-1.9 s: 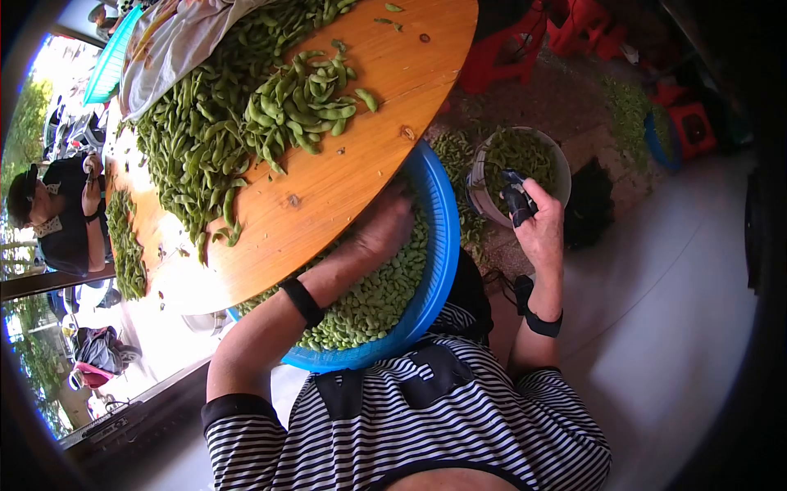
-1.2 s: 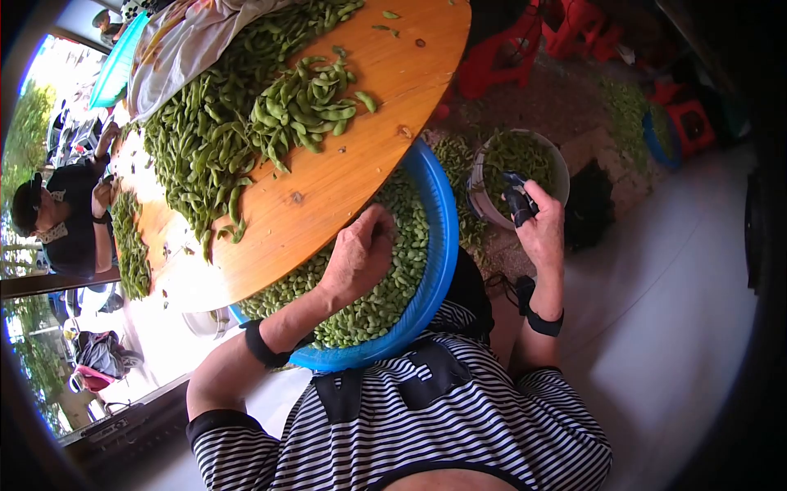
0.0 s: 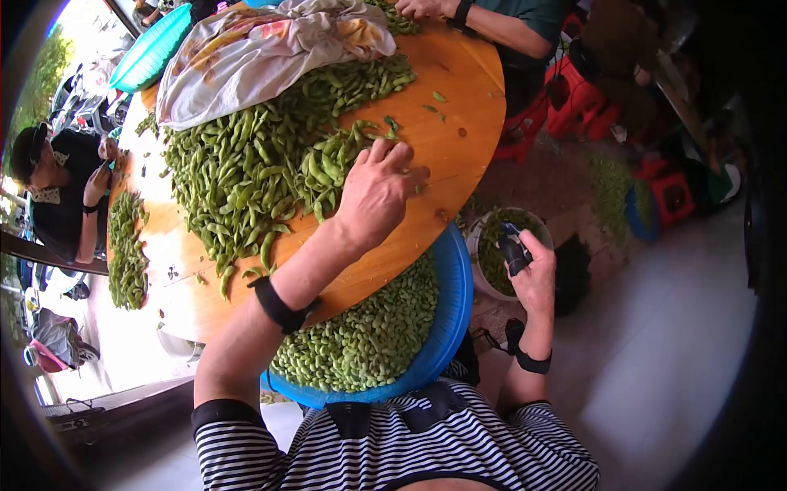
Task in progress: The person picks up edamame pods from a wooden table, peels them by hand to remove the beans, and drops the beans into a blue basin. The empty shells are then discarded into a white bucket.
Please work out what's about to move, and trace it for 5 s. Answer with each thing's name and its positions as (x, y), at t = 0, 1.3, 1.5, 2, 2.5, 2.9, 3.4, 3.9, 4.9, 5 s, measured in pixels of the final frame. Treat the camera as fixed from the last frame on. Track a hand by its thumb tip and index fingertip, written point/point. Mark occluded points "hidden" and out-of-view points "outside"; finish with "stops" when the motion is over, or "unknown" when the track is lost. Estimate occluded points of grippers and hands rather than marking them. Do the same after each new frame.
green edamame pod: (417, 187) (404, 291) (408, 290) (409, 271) (410, 277) (412, 283) (413, 281) (412, 290) (420, 291) (423, 292)
left hand: (403, 187)/(417, 180) (392, 294)/(392, 295) (395, 299)/(395, 296) (405, 276)/(396, 274) (399, 288)/(415, 284) (406, 290)/(416, 289) (413, 294)/(406, 299) (411, 305)/(405, 311) (409, 299)/(423, 295) (412, 301)/(426, 295)
right hand: (512, 246)/(508, 240) (422, 305)/(412, 306) (424, 300)/(406, 291) (426, 299)/(428, 286) (414, 309)/(421, 298) (430, 304)/(432, 296) (431, 296)/(435, 281) (425, 303)/(420, 280) (431, 302)/(430, 277) (433, 299)/(431, 278)

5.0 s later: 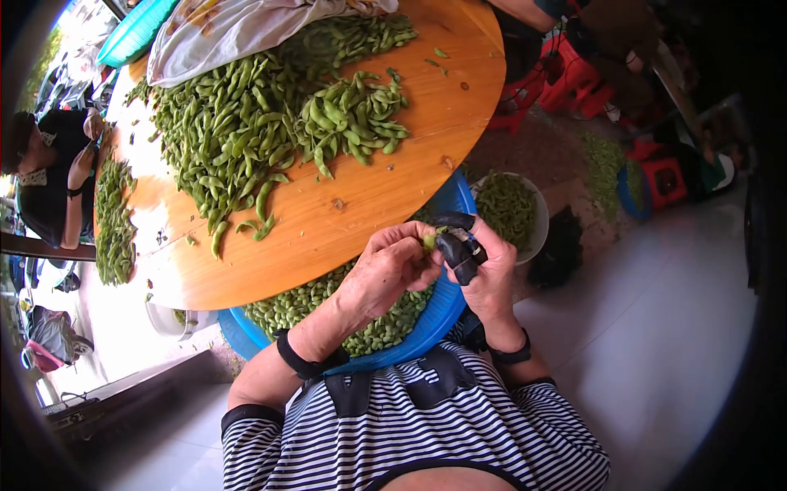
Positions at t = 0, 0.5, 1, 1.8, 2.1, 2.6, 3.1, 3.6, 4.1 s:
green edamame pod: hidden hidden hidden hidden hidden hidden (391, 179) (402, 202) (414, 229)
green edamame pod: hidden hidden hidden hidden hidden hidden (386, 162) (408, 181) (408, 181)
left hand: (422, 247)/(438, 239) (425, 251)/(446, 218) (422, 255)/(443, 213) (423, 227)/(471, 205) (447, 262)/(462, 248) (393, 151)/(392, 147) (379, 184)/(382, 181) (397, 217)/(387, 213) (417, 244)/(413, 214)
right hand: (446, 243)/(442, 221) (457, 258)/(455, 235) (453, 255)/(445, 233) (549, 215)/(552, 190) (541, 215)/(544, 191) (529, 211)/(532, 190) (440, 227)/(427, 212) (426, 217)/(413, 229) (437, 248)/(421, 246)

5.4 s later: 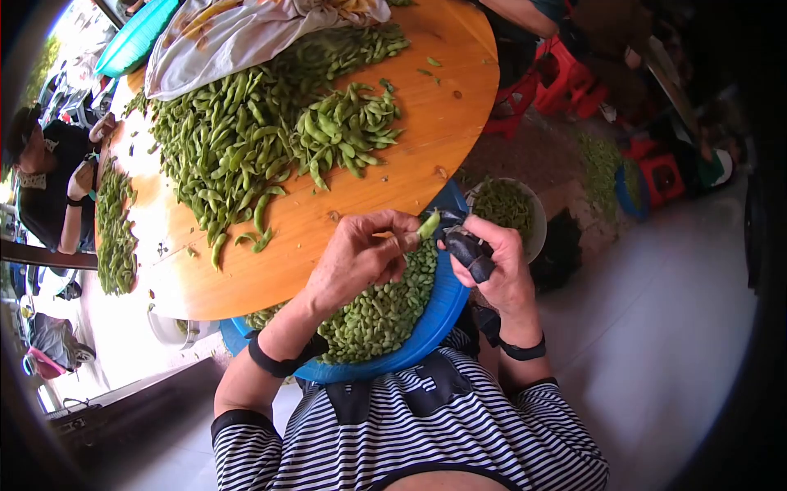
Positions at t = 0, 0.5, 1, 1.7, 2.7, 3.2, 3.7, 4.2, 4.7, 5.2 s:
green edamame pod: (428, 226) (412, 255) (409, 236) (396, 237) (403, 239) (411, 247) (410, 256) hidden hidden hidden
green edamame pod: hidden hidden hidden hidden hidden hidden hidden hidden (368, 174) (398, 234)
left hand: (412, 241)/(418, 240) (399, 261)/(406, 259) (410, 251)/(409, 242) (399, 237)/(411, 230) (404, 246)/(411, 260) (412, 259)/(418, 261) (408, 261)/(421, 266) (310, 152)/(326, 141) (358, 183)/(360, 173) (394, 240)/(390, 241)
right hand: (454, 250)/(446, 252) (441, 258)/(432, 264) (427, 262)/(437, 263) (425, 270)/(428, 252) (422, 239)/(409, 220) (432, 238)/(420, 212) (431, 238)/(415, 215) (561, 212)/(559, 189) (460, 231)/(456, 216) (424, 268)/(417, 253)

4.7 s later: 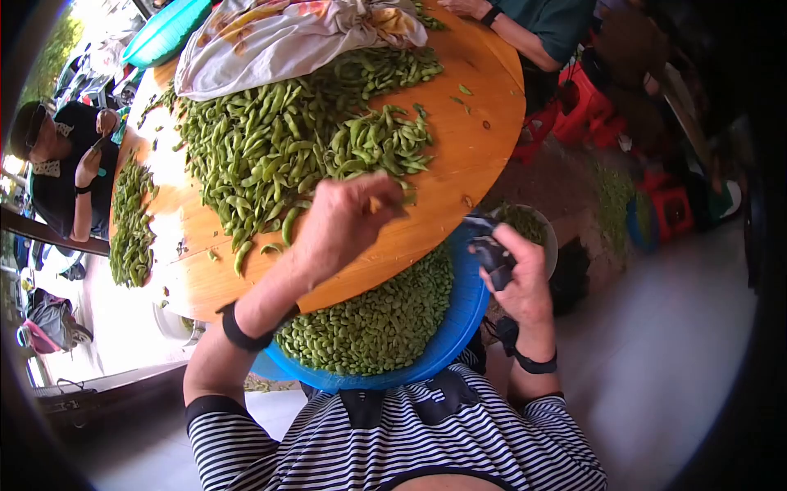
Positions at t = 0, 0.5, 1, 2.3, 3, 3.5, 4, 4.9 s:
green edamame pod: (403, 200) (427, 259) (427, 266) (424, 266) (418, 268) (524, 227) hidden hidden
left hand: (393, 208)/(395, 199) (422, 265)/(418, 265) (434, 271)/(430, 268) (417, 265)/(405, 269) (412, 269)/(417, 274) (405, 315)/(424, 298) (342, 193)/(345, 176) (409, 272)/(418, 279)
right hand: (483, 260)/(480, 246) (448, 293)/(443, 278) (444, 285)/(442, 278) (447, 275)/(443, 255) (444, 273)/(431, 254) (543, 239)/(539, 229) (531, 241)/(529, 224) (447, 283)/(445, 276)

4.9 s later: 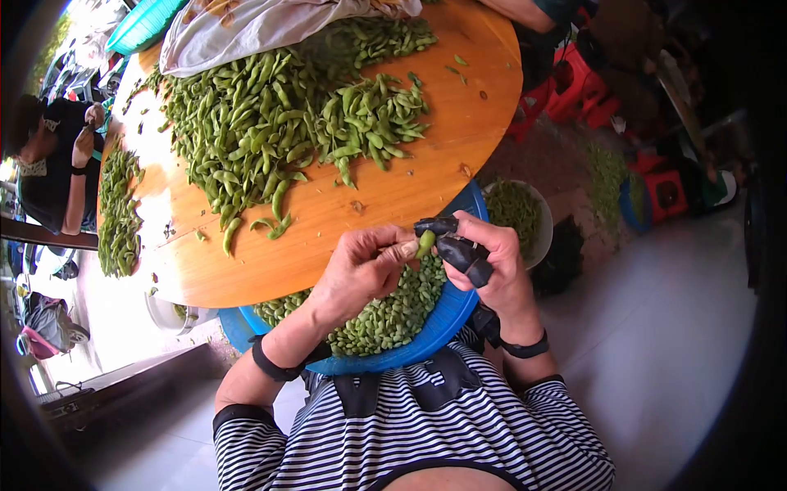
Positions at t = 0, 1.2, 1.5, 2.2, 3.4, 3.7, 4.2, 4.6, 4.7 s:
green edamame pod: (425, 243) (427, 239) (440, 241) (441, 250) (414, 240) (420, 244) (542, 210) hidden hidden
left hand: (407, 242)/(417, 250) (423, 249)/(420, 240) (428, 248)/(417, 239) (427, 253)/(424, 241) (416, 248)/(422, 244) (417, 254)/(426, 245) (387, 276)/(408, 268) (368, 178)/(387, 152) (387, 171)/(393, 157)
right hand: (449, 253)/(446, 247) (455, 251)/(448, 260) (455, 253)/(455, 260) (467, 260)/(455, 268) (440, 272)/(443, 254) (445, 266)/(448, 249) (557, 229)/(557, 208) (550, 233)/(549, 215) (529, 229)/(528, 222)

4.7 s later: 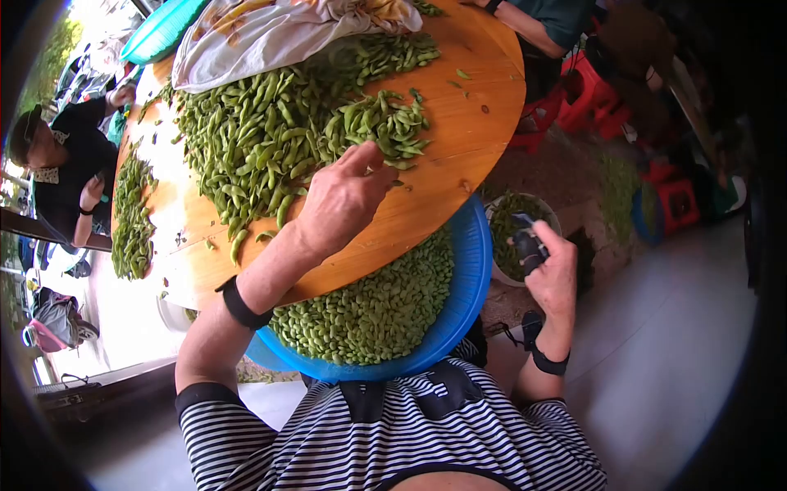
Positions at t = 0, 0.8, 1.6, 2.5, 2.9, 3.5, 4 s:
green edamame pod: (393, 182) (417, 238) (420, 244) (420, 250) (422, 250) hidden hidden
left hand: (384, 187)/(390, 174) (414, 248)/(408, 249) (419, 252)/(419, 257) (410, 250)/(418, 248) (416, 251)/(420, 252) (351, 178)/(349, 165) (365, 198)/(378, 188)
right hand: (527, 244)/(526, 238) (437, 269)/(434, 252) (441, 268)/(441, 253) (440, 271)/(446, 254) (444, 263)/(448, 250) (552, 236)/(553, 219) (478, 247)/(471, 226)

